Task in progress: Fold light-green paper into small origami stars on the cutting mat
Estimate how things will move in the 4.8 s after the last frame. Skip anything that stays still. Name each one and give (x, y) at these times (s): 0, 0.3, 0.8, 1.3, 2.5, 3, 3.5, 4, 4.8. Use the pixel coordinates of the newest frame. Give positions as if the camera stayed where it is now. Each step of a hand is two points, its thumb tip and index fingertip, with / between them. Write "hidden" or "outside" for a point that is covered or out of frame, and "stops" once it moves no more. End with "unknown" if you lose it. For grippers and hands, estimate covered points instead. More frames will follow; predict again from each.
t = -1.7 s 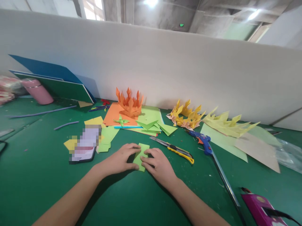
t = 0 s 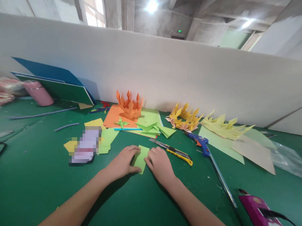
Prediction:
light-green origami paper: (141, 159) (141, 160) (142, 159) (143, 166) (140, 147) (143, 151) (141, 150) stops
left hand: (140, 171)/(142, 153) (138, 171)/(142, 153) (144, 167)/(143, 142) (145, 168)/(144, 144) (133, 147)/(133, 140) (133, 148)/(139, 146) (133, 151)/(139, 148) (136, 160)/(137, 160) (135, 153)/(134, 156)
right hand: (146, 156)/(148, 161) (139, 175)/(146, 178) (145, 158)/(143, 146) (154, 154)/(148, 147) (151, 153)/(148, 147) (153, 154)/(150, 156) (154, 159)/(148, 160) (147, 161)/(144, 163) (149, 158)/(143, 160)

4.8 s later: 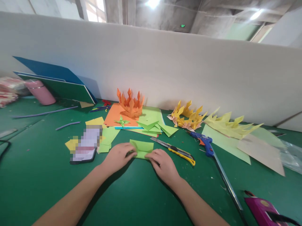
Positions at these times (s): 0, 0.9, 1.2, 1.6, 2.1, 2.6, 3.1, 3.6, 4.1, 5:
left hand: (136, 152)/(135, 155) (135, 153)/(133, 156) (134, 152)/(133, 155) (134, 153)/(134, 153) (130, 149)/(132, 154) (132, 159)/(142, 159) (130, 163)/(144, 162) (133, 163)/(144, 161) (137, 163)/(144, 164) (126, 161)/(128, 169)
right hand: (150, 157)/(144, 159) (151, 158)/(142, 158) (151, 158)/(143, 158) (151, 158)/(143, 159) (150, 162)/(143, 159) (149, 163)/(142, 159) (152, 158)/(149, 160) (152, 159)/(148, 160) (152, 159)/(149, 161) (151, 161)/(150, 166)

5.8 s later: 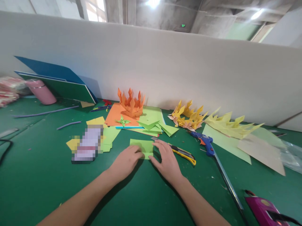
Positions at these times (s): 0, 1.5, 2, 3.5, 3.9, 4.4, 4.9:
light-green origami paper: (143, 149) (146, 158) (146, 159) (147, 159) (149, 161) (146, 159) (147, 162)
left hand: (139, 156)/(143, 159) (143, 162)/(142, 165) (145, 162)/(142, 167) (144, 161)/(144, 166) (144, 162)/(146, 162) (141, 163)/(136, 153) (143, 162)/(142, 147)
right hand: (151, 154)/(151, 145) (149, 159)/(146, 162) (150, 160)/(146, 163) (152, 160)/(146, 154) (160, 160)/(157, 164) (160, 159)/(156, 163) (152, 158)/(148, 157)

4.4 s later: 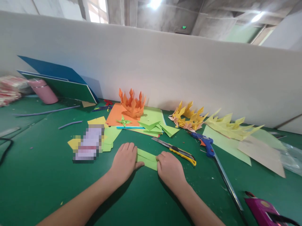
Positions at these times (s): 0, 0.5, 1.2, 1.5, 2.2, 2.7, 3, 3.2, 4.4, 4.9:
light-green origami paper: (146, 159) (147, 162) (140, 165) (142, 160) (145, 158) (145, 158) (145, 160) (144, 162) (148, 152) (148, 152)
left hand: (141, 163)/(136, 153) (143, 162)/(142, 147) (143, 149)/(143, 149) (145, 153)/(146, 151) (147, 155)/(148, 156) (146, 155)/(147, 150) (147, 156)/(147, 153) (147, 154)/(147, 155) (143, 151)/(145, 154) (148, 160)/(152, 164)
right hand: (160, 160)/(156, 163) (152, 158)/(149, 157) (146, 165)/(136, 164) (144, 163)/(139, 166) (146, 159)/(148, 165) (149, 156)/(150, 157) (149, 156)/(152, 159) (148, 157)/(151, 160) (151, 154)/(150, 153) (155, 154)/(153, 151)

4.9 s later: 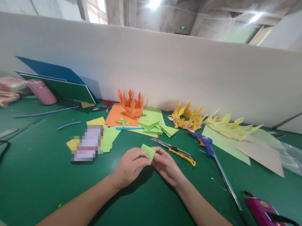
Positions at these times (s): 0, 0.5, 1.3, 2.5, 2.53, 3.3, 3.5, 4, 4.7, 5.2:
light-green origami paper: (148, 153) (148, 153) (148, 155) (143, 157) (143, 157) (145, 154) (145, 152) (144, 152) (152, 146) (148, 150)
left hand: (147, 161)/(151, 165) (147, 162)/(151, 165) (151, 164)/(154, 168) (145, 149)/(140, 153) (145, 148)/(140, 153) (149, 152)/(143, 150) (155, 160)/(148, 153) (148, 159)/(149, 156) (146, 153)/(143, 151) (144, 152)/(141, 152)
right hand: (154, 155)/(152, 151) (154, 154)/(150, 150) (150, 155)/(150, 155) (150, 155)/(151, 158) (150, 155)/(152, 157) (149, 154)/(152, 159) (150, 153)/(152, 158) (148, 156)/(149, 158) (153, 150)/(154, 150) (149, 154)/(152, 154)

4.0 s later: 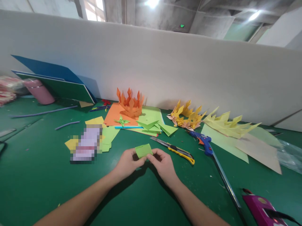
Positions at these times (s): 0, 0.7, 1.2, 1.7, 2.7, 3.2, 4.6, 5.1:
light-green origami paper: (143, 151) (152, 145) (147, 149) (148, 146) (147, 150) (148, 152) (151, 149) (150, 150)
left hand: (147, 158)/(148, 155) (145, 152)/(142, 150) (143, 151)/(140, 151) (141, 152)/(142, 152) (144, 152)/(138, 149) (145, 151)/(143, 149) (146, 152)/(141, 152) (146, 150)/(140, 152)
right hand: (147, 155)/(149, 157) (152, 149)/(153, 149) (148, 153)/(151, 153) (150, 154)/(150, 150) (149, 151)/(154, 153) (149, 151)/(155, 153) (153, 148)/(155, 148) (154, 150)/(153, 149)

